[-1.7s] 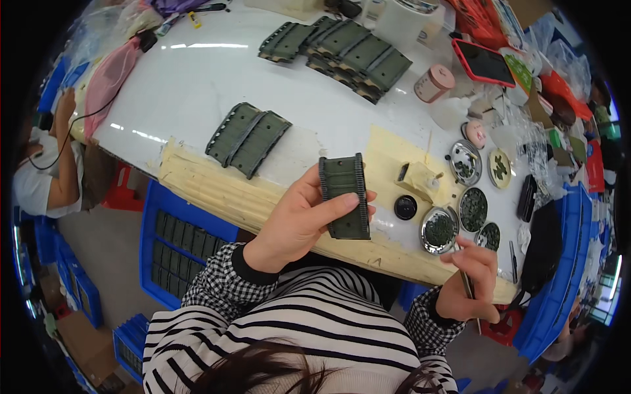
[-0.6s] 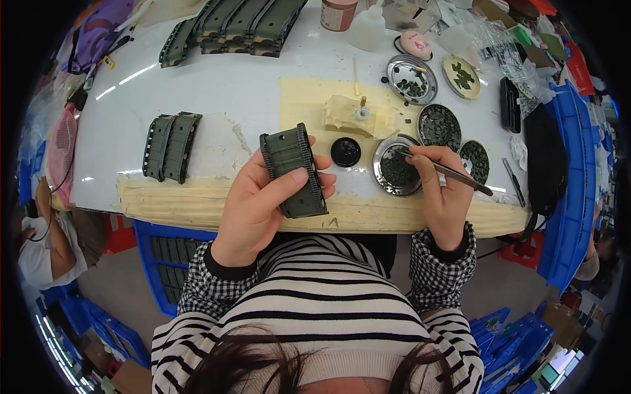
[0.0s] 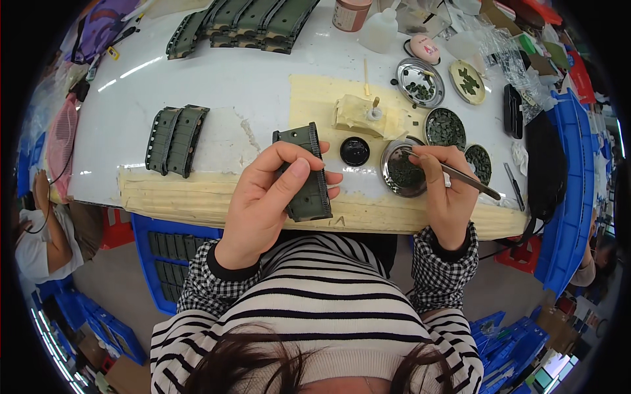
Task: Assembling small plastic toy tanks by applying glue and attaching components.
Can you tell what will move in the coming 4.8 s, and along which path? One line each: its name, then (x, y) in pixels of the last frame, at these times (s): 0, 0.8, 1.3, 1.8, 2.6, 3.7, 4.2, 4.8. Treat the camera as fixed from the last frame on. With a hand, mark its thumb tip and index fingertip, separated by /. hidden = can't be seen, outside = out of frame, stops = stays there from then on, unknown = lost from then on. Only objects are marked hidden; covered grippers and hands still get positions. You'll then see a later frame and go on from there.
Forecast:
green toy tank hull: (304, 174) (326, 201) (322, 198) (299, 170) (271, 161) (283, 162) stops
metal tweezers: (455, 174) (405, 215) (402, 212) (441, 182) (409, 175) (395, 209) (391, 217) (389, 222)
left hand: (298, 161)/(315, 166) (312, 160)/(328, 192) (308, 158)/(325, 188) (299, 163)/(299, 114) (262, 151)/(282, 126) (277, 152)/(292, 129) (279, 153)/(291, 131) (279, 157)/(286, 135)
right hand: (420, 158)/(419, 154) (356, 207)/(351, 185) (351, 206)/(350, 183) (411, 164)/(394, 156) (376, 161)/(371, 156) (359, 192)/(345, 180) (347, 201)/(342, 186) (351, 201)/(342, 189)

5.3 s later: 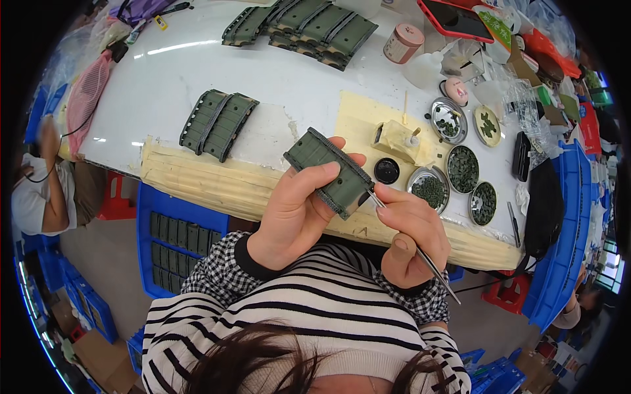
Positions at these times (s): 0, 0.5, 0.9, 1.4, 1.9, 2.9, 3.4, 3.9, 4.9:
green toy tank hull: (330, 171) (332, 172) (335, 175) (337, 175) (336, 174) (333, 174) (336, 176) (327, 168) (351, 187)
metal tweezers: (416, 247) (417, 251) (416, 252) (413, 252) (408, 254) (412, 254) (417, 254) (461, 206) (459, 198)
left hand: (330, 164)/(337, 142) (330, 166)/(338, 143) (331, 168)/(341, 146) (332, 166)/(344, 144) (330, 169)/(343, 144) (331, 166)/(339, 142) (333, 169)/(341, 143) (335, 168)/(339, 142) (345, 171)/(354, 184)
right hand: (384, 227)/(384, 208) (386, 228)/(387, 210) (388, 230)/(389, 212) (379, 235)/(387, 213) (383, 232)/(387, 208) (385, 230)/(386, 210) (391, 239)/(391, 214) (439, 190)/(437, 185) (438, 182)/(434, 179)

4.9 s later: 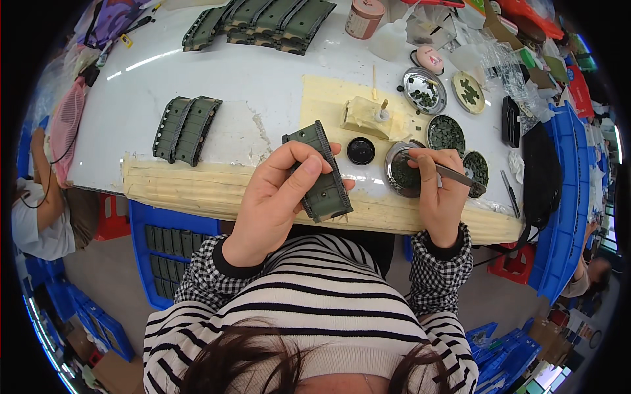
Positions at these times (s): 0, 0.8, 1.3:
green toy tank hull: (318, 172) (346, 207) (338, 184)
metal tweezers: (445, 171) (420, 190) (412, 216)
left hand: (310, 157)/(322, 169) (330, 166)/(344, 199) (331, 159)/(349, 174)
right hand: (419, 157)/(415, 154) (391, 186)/(371, 182) (372, 204)/(366, 184)

